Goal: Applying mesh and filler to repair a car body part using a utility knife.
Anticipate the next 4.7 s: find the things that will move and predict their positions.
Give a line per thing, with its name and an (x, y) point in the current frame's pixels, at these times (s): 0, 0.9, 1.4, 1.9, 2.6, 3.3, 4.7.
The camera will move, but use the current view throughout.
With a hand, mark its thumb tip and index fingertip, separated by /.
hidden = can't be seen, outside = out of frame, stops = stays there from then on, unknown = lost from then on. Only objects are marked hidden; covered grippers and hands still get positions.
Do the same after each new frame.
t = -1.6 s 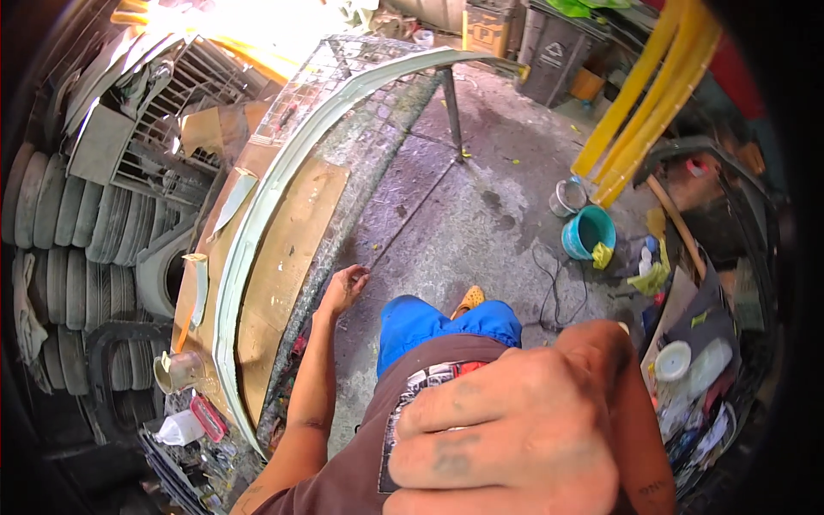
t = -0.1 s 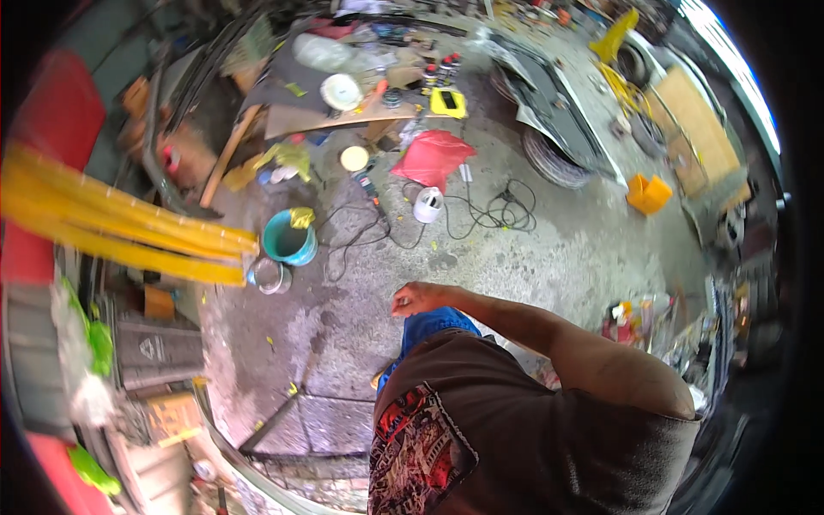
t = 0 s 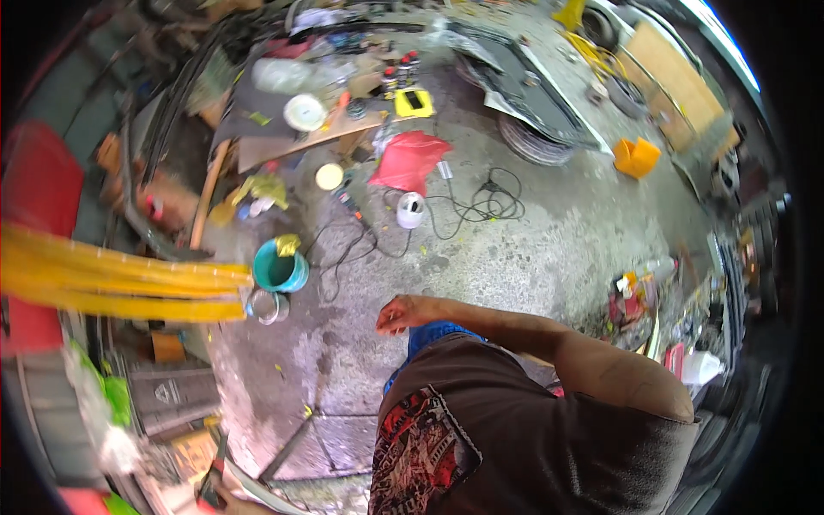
red and black utility knife: (215, 471) (614, 194) (621, 152) (618, 130) (580, 116) (530, 108) (525, 107)
left hand: (217, 463)/(204, 467) (609, 193)/(603, 191) (625, 150)/(618, 154) (624, 128)/(620, 133) (582, 115)/(576, 113) (535, 111)/(528, 108) (529, 110)/(525, 108)
right hand: (386, 329)/(385, 328) (617, 199)/(611, 198) (631, 153)/(624, 155) (624, 125)/(620, 132) (582, 111)/(580, 117) (548, 120)/(549, 118) (541, 124)/(542, 127)

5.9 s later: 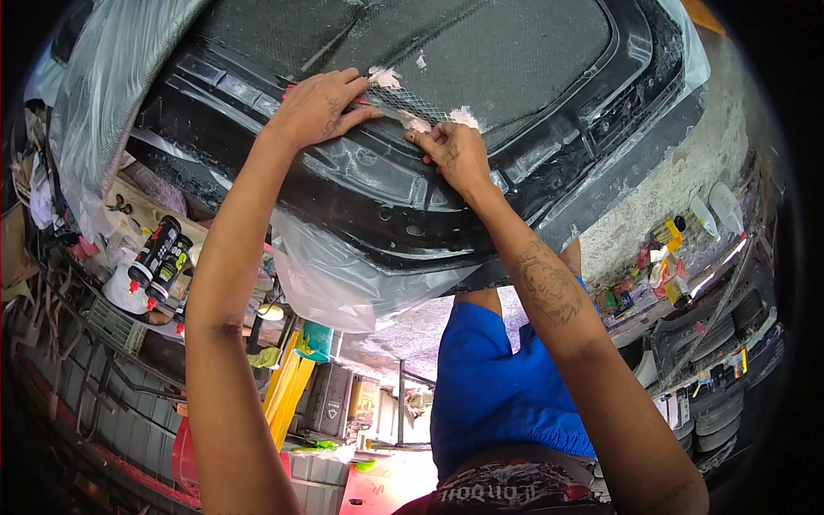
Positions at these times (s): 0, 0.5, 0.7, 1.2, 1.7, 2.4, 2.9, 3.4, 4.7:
red and black utility knife: (366, 102) (362, 99) (361, 105) (388, 148) (363, 107) (365, 112) (372, 111) (371, 114) (467, 180)
left hand: (375, 112)/(360, 92) (377, 109)/(361, 86) (378, 119)/(352, 104) (391, 160)/(371, 145) (372, 119)/(350, 79) (372, 122)/(355, 97) (376, 123)/(367, 96) (375, 124)/(366, 97) (495, 209)/(481, 197)
right hand: (413, 136)/(426, 149) (444, 128)/(454, 111) (431, 146)/(435, 135) (444, 144)/(440, 146) (410, 134)/(413, 140) (408, 130)/(405, 136) (416, 126)/(412, 133) (428, 131)/(415, 131) (457, 126)/(456, 123)

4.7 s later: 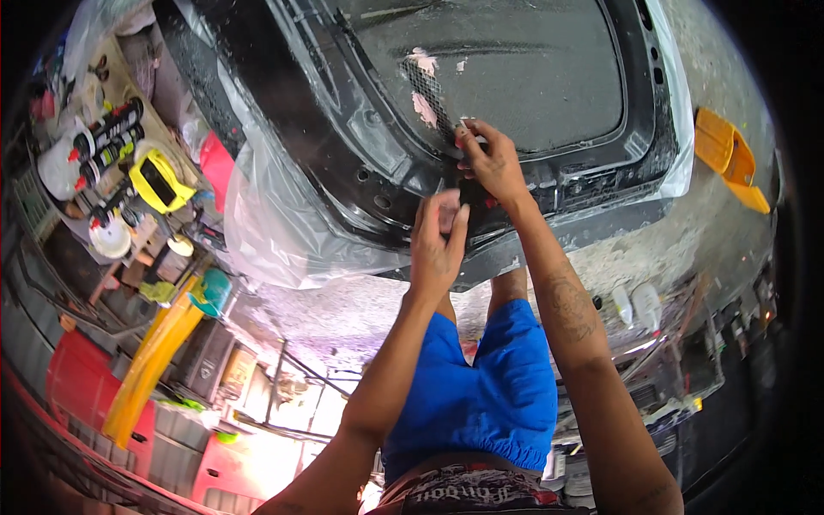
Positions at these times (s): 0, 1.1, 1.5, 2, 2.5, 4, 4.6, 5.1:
red and black utility knife: (451, 178) (401, 147) (395, 145) (398, 142) (397, 146) (396, 134) stops
left hand: (466, 213)/(456, 198) (399, 155)/(392, 149) (392, 149)/(392, 137) (392, 148)/(392, 136) (387, 152)/(391, 140) (393, 131)/(398, 123) stops
right hand: (462, 131)/(458, 130) (437, 160)/(436, 132) (401, 192)/(409, 139) (386, 202)/(401, 139) (385, 210)/(402, 143) (479, 161)/(484, 158) (567, 304)/(565, 308) (557, 294)/(561, 286)

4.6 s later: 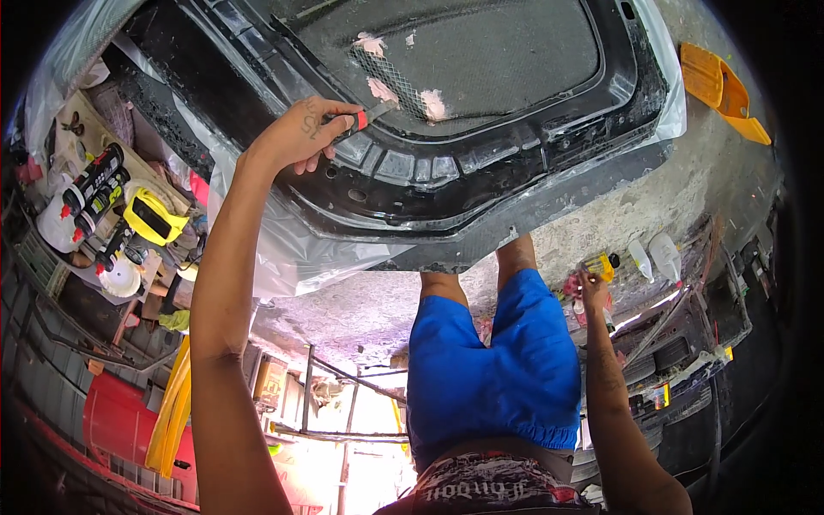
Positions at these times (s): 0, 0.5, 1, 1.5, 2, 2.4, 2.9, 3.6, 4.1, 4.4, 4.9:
red and black utility knife: (359, 120) (363, 118) (369, 117) (367, 117) (375, 131) (389, 167) (359, 138) (340, 104) (347, 92) (345, 93) (347, 83)
left hand: (353, 119)/(359, 110) (355, 114)/(363, 106) (354, 116)/(365, 107) (357, 115)/(367, 107) (357, 127)/(370, 118) (370, 164)/(386, 154) (349, 143)/(362, 131) (330, 105)/(339, 95) (331, 102)/(335, 80) (335, 99)/(341, 74) (339, 88)/(345, 67)
right hand: (584, 268)/(582, 273) (571, 260)/(575, 250) (426, 141)/(422, 114) (410, 132)/(412, 106) (419, 130)/(424, 116) (448, 166)/(444, 154) (523, 181)/(527, 177) (554, 220)/(556, 224) (571, 245)/(575, 243) (510, 192)/(512, 183) (392, 118)/(411, 117)

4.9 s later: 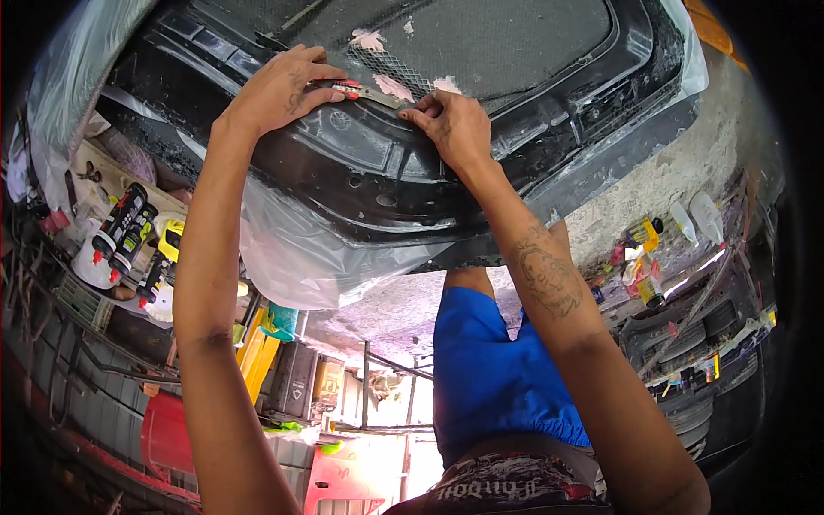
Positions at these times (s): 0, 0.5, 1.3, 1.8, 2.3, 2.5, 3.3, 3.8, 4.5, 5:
red and black utility knife: (348, 89) (350, 83) (349, 85) (349, 87) (350, 87) (351, 88) (348, 84) (349, 82) (341, 98) (333, 102)
left hand: (340, 96)/(342, 72) (341, 91)/(344, 68) (341, 88)/(348, 68) (342, 90)/(347, 69) (342, 92)/(347, 70) (344, 91)/(350, 71) (339, 87)/(346, 69) (339, 86)/(350, 67) (333, 103)/(333, 81) (327, 112)/(325, 91)
right hand: (403, 116)/(423, 110) (394, 116)/(420, 115) (401, 113)/(419, 119) (395, 115)/(420, 119) (397, 113)/(419, 118) (399, 112)/(419, 119) (398, 111)/(417, 120) (395, 112)/(416, 119) (400, 116)/(418, 120) (404, 124)/(408, 102)

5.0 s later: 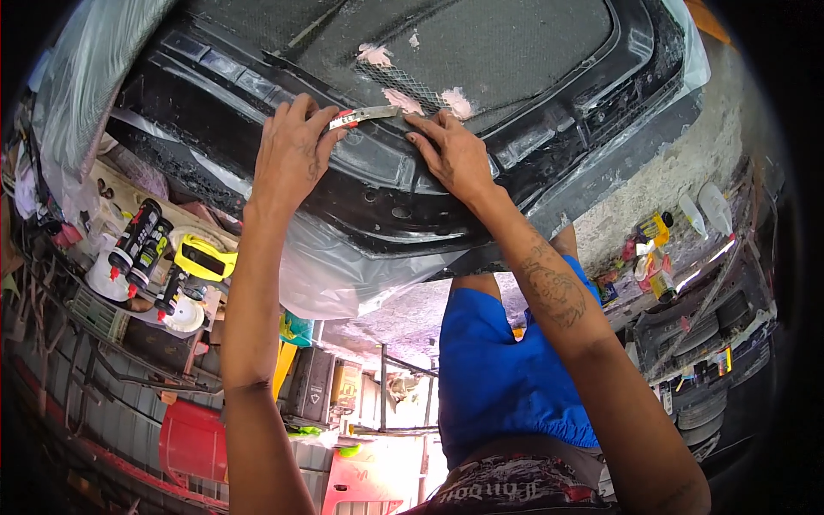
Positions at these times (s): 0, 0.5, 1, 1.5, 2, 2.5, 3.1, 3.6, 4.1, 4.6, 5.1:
red and black utility knife: (345, 118) (360, 108) (358, 110) (357, 111) (354, 103) (357, 90) (355, 90) (359, 88) (364, 84) (336, 89) (331, 91)
left hand: (340, 129)/(337, 108) (357, 114)/(351, 94) (358, 114)/(348, 98) (355, 115)/(347, 101) (350, 109)/(345, 89) (346, 95)/(354, 75) (345, 94)/(353, 74) (346, 90)/(358, 70) (349, 88)/(362, 68) (324, 95)/(331, 71) (323, 97)/(321, 75)
right hand: (416, 136)/(418, 114) (413, 141)/(413, 113) (404, 144)/(411, 113) (400, 144)/(409, 112) (396, 144)/(406, 110) (394, 143)/(405, 106) (395, 144)/(405, 107) (395, 143)/(406, 106) (396, 143)/(410, 105) (436, 125)/(435, 103) (401, 132)/(408, 116)

